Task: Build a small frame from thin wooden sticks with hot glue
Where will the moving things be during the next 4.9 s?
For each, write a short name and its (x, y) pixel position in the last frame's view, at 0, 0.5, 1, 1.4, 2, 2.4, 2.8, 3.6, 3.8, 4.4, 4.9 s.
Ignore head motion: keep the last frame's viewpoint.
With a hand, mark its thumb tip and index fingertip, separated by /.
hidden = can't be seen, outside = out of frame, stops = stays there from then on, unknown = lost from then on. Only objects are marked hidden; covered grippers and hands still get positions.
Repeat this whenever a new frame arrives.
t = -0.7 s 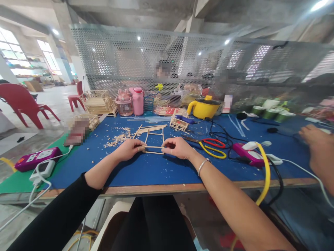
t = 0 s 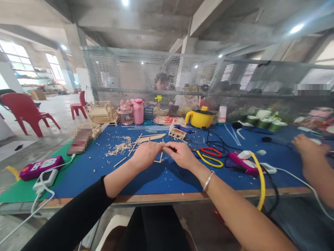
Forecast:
short thin wooden stick: (163, 145) (153, 143) (152, 140) (154, 142) (155, 145) (155, 146) (153, 146) hidden hidden hidden (154, 143)
scissors with red and yellow handles: (206, 155) (201, 154) (185, 150) (167, 152) (167, 153) (167, 153) (167, 153) (165, 151) (166, 152) (165, 153) (167, 152)
left hand: (160, 149)/(162, 149) (155, 143)/(155, 149) (156, 141)/(155, 144) (157, 143)/(157, 145) (158, 147)/(160, 151) (158, 147)/(161, 151) (156, 147)/(157, 152) (156, 144)/(156, 152) (156, 145)/(157, 153) (155, 146)/(156, 154) (156, 144)/(160, 144)
right hand: (167, 147)/(164, 147) (209, 158)/(201, 149) (181, 154)/(177, 144) (160, 161)/(162, 148) (161, 161)/(162, 147) (161, 161)/(163, 145) (161, 158)/(161, 147) (158, 160)/(160, 144) (158, 161)/(159, 145) (158, 160)/(157, 147) (161, 156)/(162, 147)

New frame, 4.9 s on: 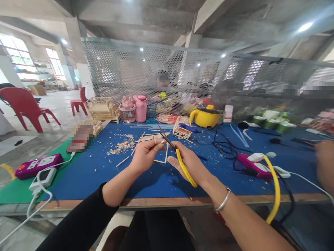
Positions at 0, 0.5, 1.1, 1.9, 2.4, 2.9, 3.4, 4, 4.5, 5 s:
short thin wooden stick: (161, 143) (160, 144) (159, 145) (142, 133) (156, 144) (195, 117) (157, 152) (156, 156) stops
scissors with red and yellow handles: (177, 153) (174, 154) (172, 157) (203, 153) (208, 157) stops
left hand: (164, 144)/(167, 144) (163, 144)/(165, 142) (161, 145)/(163, 141) (137, 137)/(144, 131) (150, 144)/(155, 133) (145, 142)/(144, 139) (150, 160)/(155, 145) (150, 159)/(156, 146) (151, 159)/(156, 147) (152, 156)/(153, 147)
right hand: (169, 157)/(169, 147) (164, 160)/(168, 145) (162, 158)/(162, 151) (205, 152)/(197, 143) (155, 146)/(157, 148) (188, 124)/(184, 127) (164, 155)/(163, 158) (164, 159)/(164, 162) (164, 161)/(163, 163) (167, 160)/(165, 152)

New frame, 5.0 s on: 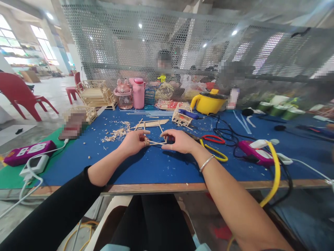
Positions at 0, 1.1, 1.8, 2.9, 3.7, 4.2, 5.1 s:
left hand: (149, 142)/(150, 134) (148, 145)/(153, 136) (149, 145)/(152, 136) (147, 148)/(152, 135) (150, 144)/(151, 143) (151, 145)/(153, 144) (151, 145)/(152, 146)
right hand: (164, 146)/(162, 138) (162, 146)/(160, 143) (166, 146)/(165, 146) (159, 143)/(158, 146) (160, 144)/(159, 146) (160, 144)/(158, 147) (166, 146)/(165, 147)

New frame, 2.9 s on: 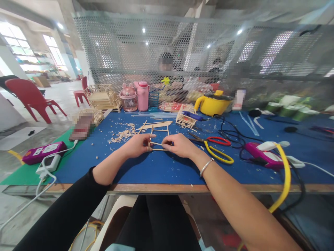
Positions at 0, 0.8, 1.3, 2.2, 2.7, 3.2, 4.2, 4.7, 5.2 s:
left hand: (152, 149)/(156, 137) (155, 146)/(156, 145) (156, 146)/(157, 146) (156, 146)/(157, 148) (152, 148)/(153, 146) stops
right hand: (164, 145)/(163, 148) (164, 145)/(163, 148) (164, 146)/(163, 149) (171, 148)/(170, 149) (171, 148)/(170, 149) (171, 147)/(170, 148) (170, 148)/(168, 146) stops

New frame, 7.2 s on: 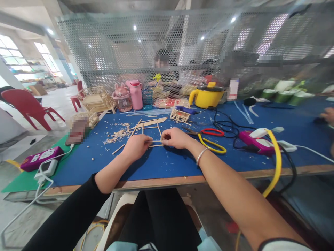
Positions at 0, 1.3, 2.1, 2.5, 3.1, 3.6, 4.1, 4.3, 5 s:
left hand: (150, 142)/(153, 142) (151, 146)/(152, 137) (145, 146)/(145, 133) (145, 146)/(145, 136) (147, 146)/(144, 137) (146, 147)/(145, 138) (146, 149)/(147, 138) (147, 149)/(146, 138) (146, 148)/(145, 136)

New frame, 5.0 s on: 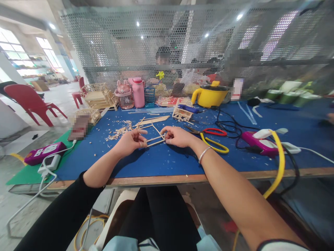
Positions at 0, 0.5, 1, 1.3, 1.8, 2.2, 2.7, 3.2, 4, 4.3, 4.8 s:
small wooden stick frame: (149, 135) (152, 131) (152, 128) (150, 125) (151, 127) (151, 127) (155, 126) (155, 131) stops
short thin wooden stick: (154, 139) (156, 133) (155, 128) (153, 126) (155, 128) (156, 131) (153, 135) stops
blue hot glue gun: (189, 108) (189, 108) (186, 106) (185, 100) (196, 127) (187, 131) (192, 138) (196, 135) (182, 107) stops
left hand: (148, 146)/(147, 134) (150, 140)/(147, 130) (148, 134)/(147, 126) (146, 133)/(145, 124) (150, 136)/(148, 128) (150, 138)/(150, 129) (150, 146)/(156, 148) (147, 150)/(153, 152) (138, 144)/(143, 142) (147, 142)/(148, 136) (148, 137)/(150, 136)
right hand: (168, 143)/(161, 136) (185, 112)/(181, 107) (182, 112)/(187, 109) (183, 105)/(185, 108) (198, 139)/(195, 128) (192, 141)/(186, 128) (199, 149)/(191, 139) (200, 144)/(196, 141) (190, 108)/(191, 107) (168, 142)/(168, 144) (162, 143)/(161, 147)

